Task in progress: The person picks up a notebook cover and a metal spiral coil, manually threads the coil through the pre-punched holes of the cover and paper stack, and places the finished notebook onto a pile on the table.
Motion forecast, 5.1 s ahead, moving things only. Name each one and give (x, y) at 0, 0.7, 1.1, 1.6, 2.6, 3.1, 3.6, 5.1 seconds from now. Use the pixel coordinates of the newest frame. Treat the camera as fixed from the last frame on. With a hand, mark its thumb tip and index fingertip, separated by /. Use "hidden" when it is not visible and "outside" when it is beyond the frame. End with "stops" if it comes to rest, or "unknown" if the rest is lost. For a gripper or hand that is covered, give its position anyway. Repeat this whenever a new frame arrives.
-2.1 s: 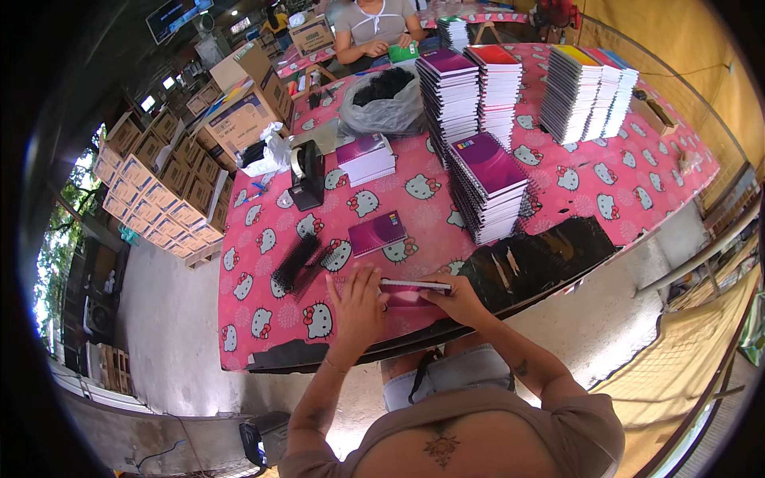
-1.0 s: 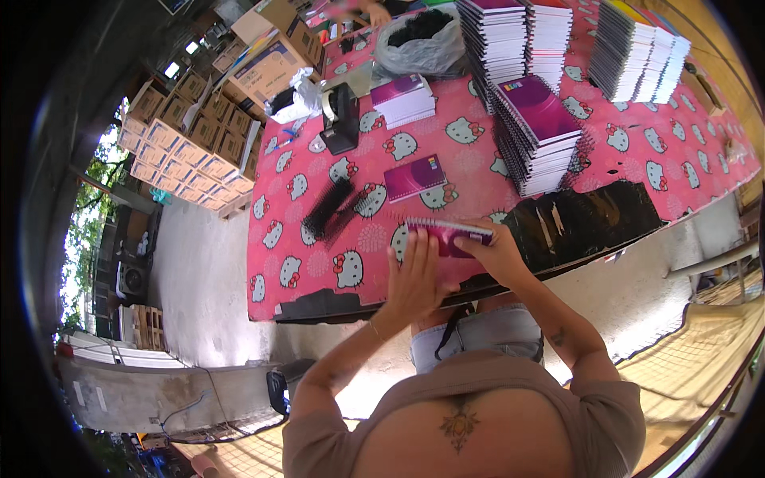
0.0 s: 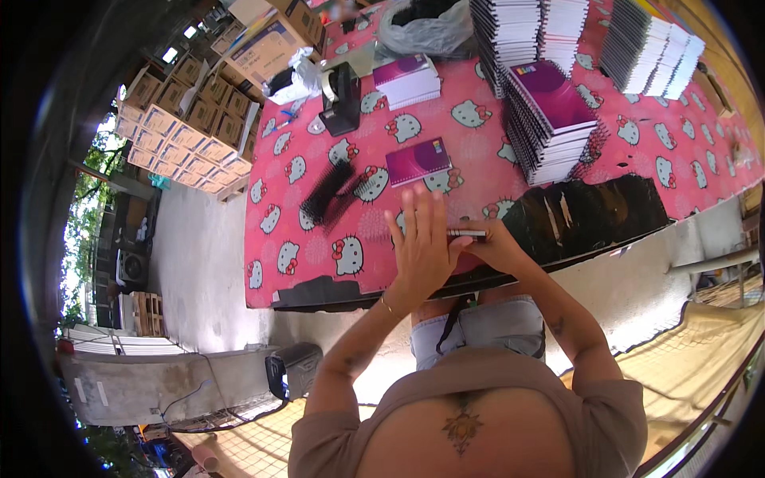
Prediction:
purple notebook: (459, 237) (464, 238) (471, 243) (465, 214) (536, 89) (543, 80) (549, 91) (549, 91)
purple notebook: (417, 161) (417, 161) (417, 161) (417, 161) (417, 161) (417, 161) (413, 164) (442, 235)
black spiral coil: (388, 233) (427, 236) (472, 234) hidden hidden hidden hidden hidden
left hand: (473, 252)/(436, 210) (477, 264)/(457, 225) (469, 242)/(466, 228) (450, 220)/(458, 202) (541, 60)/(536, 54) (519, 50)/(514, 47) (428, 181)/(418, 152) (351, 193)/(346, 184)
right hand: (459, 248)/(447, 229) (457, 249)/(447, 227) (488, 238)/(481, 230) (500, 215)/(509, 194) (548, 108)/(563, 84) (546, 101)/(550, 87) (484, 226)/(480, 206) (465, 228)/(464, 214)

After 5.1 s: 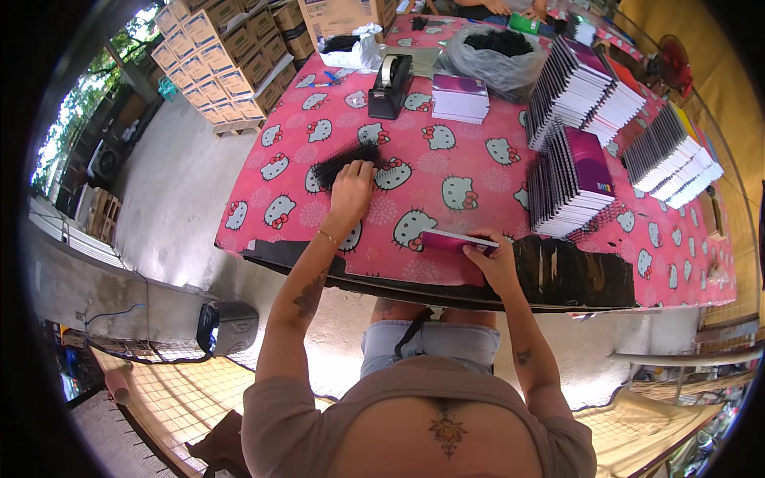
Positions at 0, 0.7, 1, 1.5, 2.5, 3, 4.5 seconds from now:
purple notebook: (458, 243) (461, 238) (460, 236) (459, 239) (473, 241) (472, 247) (445, 249)
black spiral coil: (375, 166) (389, 189) (409, 220) (410, 217) (427, 179) (404, 196) (440, 234)
left hand: (372, 174)/(372, 163) (391, 197)/(393, 188) (415, 232)/(417, 219) (409, 225)/(411, 212) (453, 263)/(440, 212) (450, 263)/(446, 211) (484, 286)/(487, 242)
right hand: (467, 247)/(471, 234) (467, 245)/(467, 234) (466, 246)/(466, 232) (466, 245)/(466, 232) (472, 243)/(474, 230) (461, 250)/(460, 237) (459, 260)/(458, 245)

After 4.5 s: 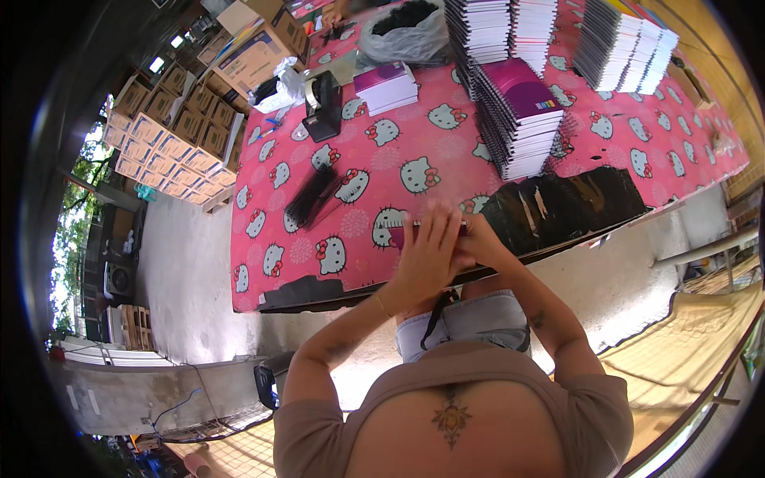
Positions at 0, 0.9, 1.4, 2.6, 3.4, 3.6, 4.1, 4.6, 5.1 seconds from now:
purple notebook: (424, 234) (448, 229) (438, 203) (524, 85) stops
stack of unbound purple notebooks: (386, 88) (386, 88) (386, 88) (386, 88) (387, 94) (399, 106) (403, 158) stops
purple notebook: hidden hidden hidden hidden hidden hidden (401, 143) (431, 209) (433, 220)
black spiral coil: (409, 223) (451, 220) (432, 195) hidden hidden hidden hidden hidden hidden
left hand: (473, 254)/(457, 211) (445, 226)/(440, 218) (437, 217)/(436, 199) (374, 128)/(376, 129) (348, 95)/(362, 102) (364, 106)/(372, 109) (403, 157)/(388, 139) (417, 213)/(414, 196) (344, 201)/(338, 193)
right hand: (444, 238)/(437, 224) (468, 223)/(464, 216) (455, 213)/(463, 184) (409, 147)/(415, 112) (411, 110)/(410, 87) (424, 123)/(429, 100) (444, 176)/(458, 142) (441, 213)/(437, 178) (442, 225)/(437, 213)

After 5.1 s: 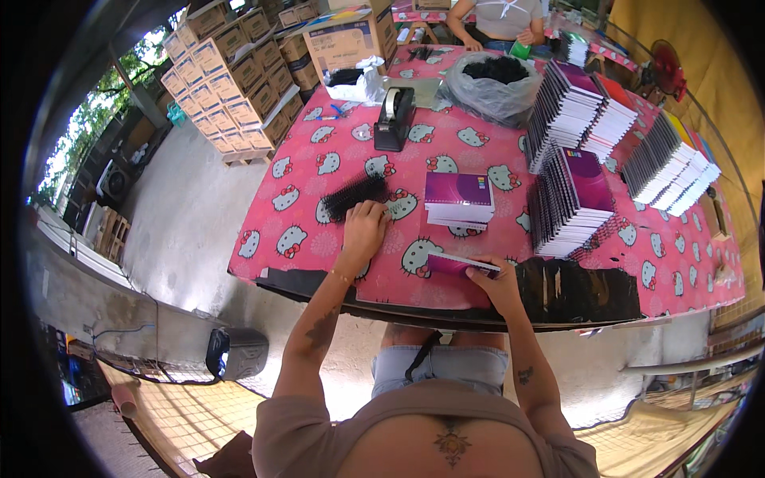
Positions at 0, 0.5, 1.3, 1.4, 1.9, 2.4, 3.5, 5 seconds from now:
purple notebook: (463, 266) (463, 266) (463, 276) (465, 277) (470, 277) (473, 271) (465, 274) (480, 274)
black spiral coil: (384, 204) (410, 252) (418, 257) (418, 258) (414, 245) (431, 242) (407, 249) (476, 268)
left hand: (386, 217)/(384, 207) (420, 259)/(420, 249) (430, 272)/(431, 259) (435, 272)/(435, 259) (457, 283)/(442, 242) (454, 293)/(444, 246) (462, 292)/(459, 248) (471, 275)/(472, 264)
right hand: (469, 274)/(468, 262) (469, 275)/(466, 261) (471, 284)/(469, 272) (474, 284)/(470, 272) (472, 278)/(471, 264) (470, 277)/(468, 263) (459, 280)/(456, 265) (487, 282)/(486, 270)

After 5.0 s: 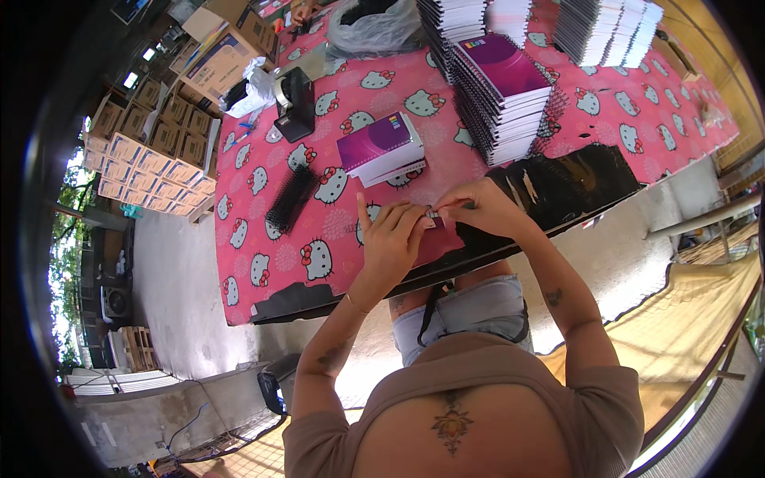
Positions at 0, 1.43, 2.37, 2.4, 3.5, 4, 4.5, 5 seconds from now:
purple notebook: (428, 220) (508, 62) (499, 63) stops
purple notebook: (374, 141) (374, 141) (384, 164) (397, 169) (425, 217) stops
black spiral coil: hidden hidden hidden hidden (348, 214) (362, 221) stops
left hand: (426, 222)/(422, 210) (478, 57)/(457, 46) (366, 185)/(369, 160) (378, 195)/(380, 169) (347, 217)/(344, 207) (369, 226)/(367, 218) (372, 225)/(366, 217) (377, 223)/(373, 209)
right hand: (447, 221)/(440, 209) (531, 36)/(517, 31) (554, 172)/(548, 162) (524, 182)/(523, 165) (431, 224)/(426, 210) stops

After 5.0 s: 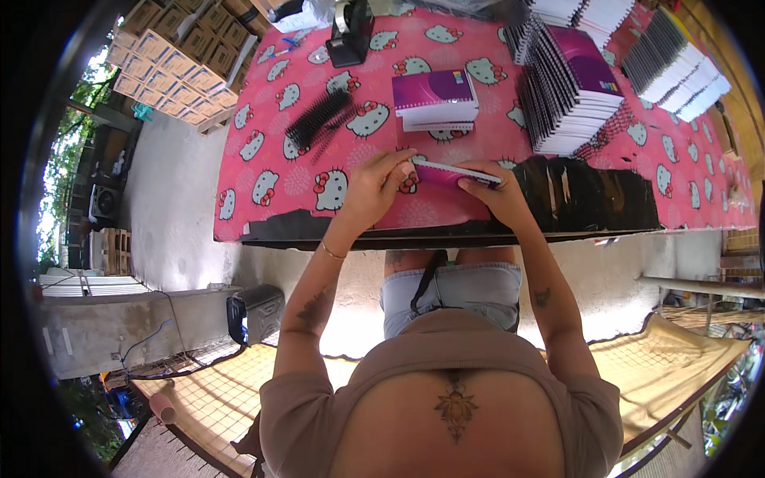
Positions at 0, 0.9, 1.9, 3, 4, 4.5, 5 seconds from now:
purple notebook: (455, 176) (458, 179) (461, 177) (462, 186) (459, 192) (462, 191) (464, 175)
black spiral coil: (403, 159) (399, 167) (404, 165) (400, 157) (401, 171) (379, 159) (384, 148)
left hand: (412, 169)/(412, 153) (441, 268)/(441, 252) (398, 170)/(399, 159) (443, 197)/(421, 150) (438, 189)/(438, 176) (449, 217)/(439, 170) (457, 204)/(441, 151)

